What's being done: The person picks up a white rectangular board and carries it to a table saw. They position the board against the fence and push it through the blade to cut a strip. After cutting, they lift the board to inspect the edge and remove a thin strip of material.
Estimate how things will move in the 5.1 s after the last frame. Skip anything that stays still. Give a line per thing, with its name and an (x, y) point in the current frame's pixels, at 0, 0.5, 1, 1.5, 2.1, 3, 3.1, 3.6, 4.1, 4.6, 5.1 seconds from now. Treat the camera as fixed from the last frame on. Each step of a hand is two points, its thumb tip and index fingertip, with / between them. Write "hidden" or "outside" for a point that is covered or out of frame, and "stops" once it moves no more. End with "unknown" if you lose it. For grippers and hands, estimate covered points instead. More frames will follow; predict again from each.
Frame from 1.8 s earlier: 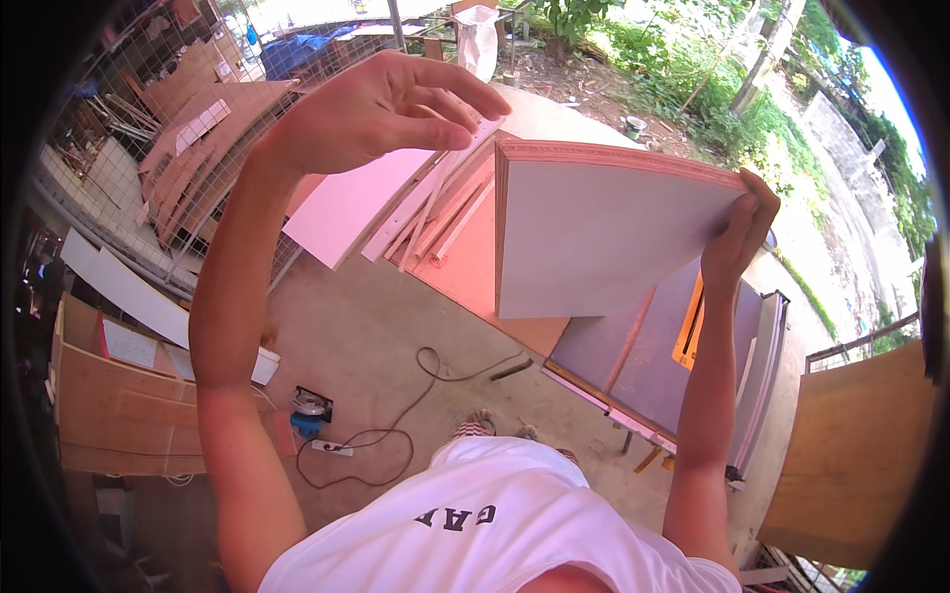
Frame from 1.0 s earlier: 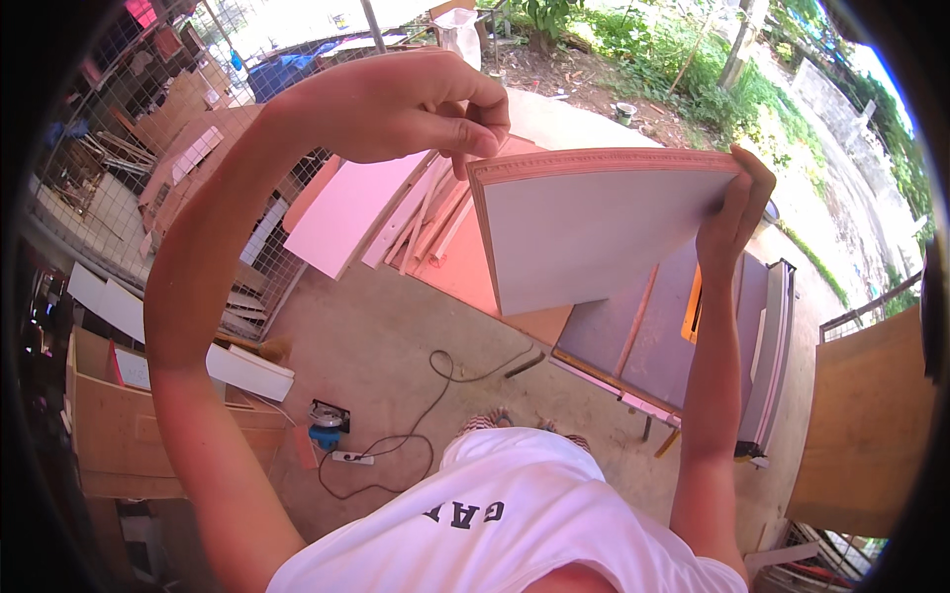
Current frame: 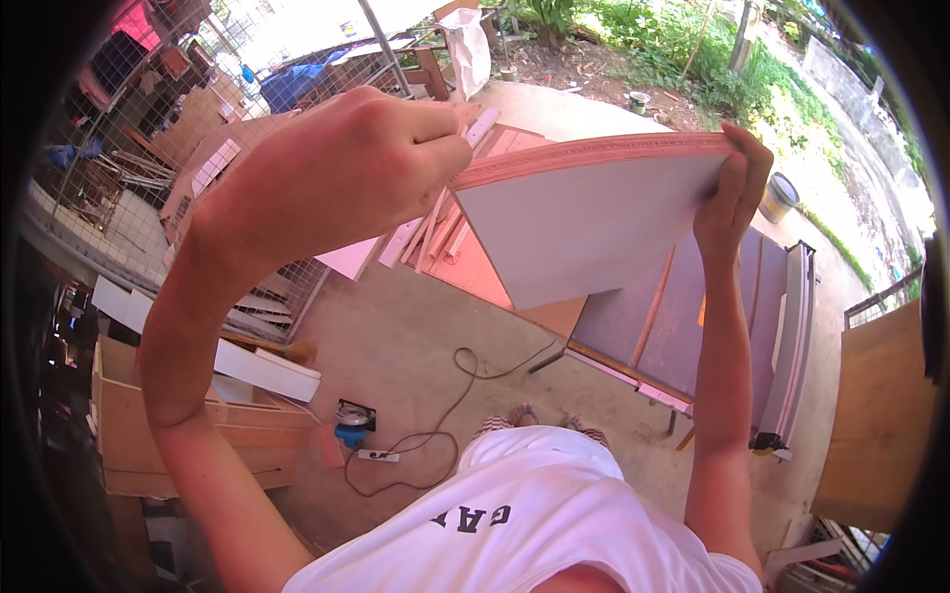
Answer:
white rectangular plywood board: (585, 225) (581, 221) (579, 214) (581, 214) (562, 196) (510, 196) (510, 196) (506, 188) (512, 194) (521, 198) (519, 199)
left hand: (424, 169)/(421, 163) (397, 150)/(393, 139) (418, 166)/(413, 156) (423, 167)/(426, 153) (489, 159)/(477, 132) (503, 146)/(487, 123) (504, 146)/(488, 123) (504, 145)/(486, 122) (502, 147)/(488, 122) (504, 154)/(489, 127) (507, 156)/(489, 135)
right hand: (737, 153)/(726, 123) (736, 149)/(724, 120) (731, 144)/(716, 116) (732, 143)/(721, 114) (691, 90)/(686, 74) (455, 109)/(475, 96) (459, 109)/(469, 97) (469, 95)/(458, 92) (473, 100)/(468, 95) (473, 108)/(474, 99) (468, 117)/(466, 103)

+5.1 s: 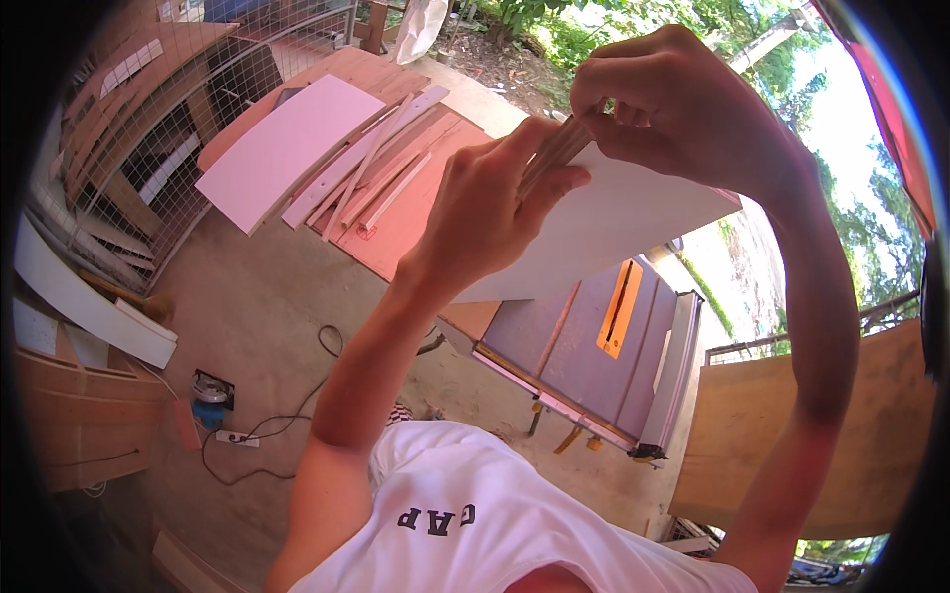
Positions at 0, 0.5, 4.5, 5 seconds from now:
white rectangular plywood board: (594, 224) (594, 226) hidden (586, 204)
left hand: (586, 174)/(565, 140) (585, 179)/(569, 141) (426, 271)/(422, 275) (434, 277)/(431, 275)

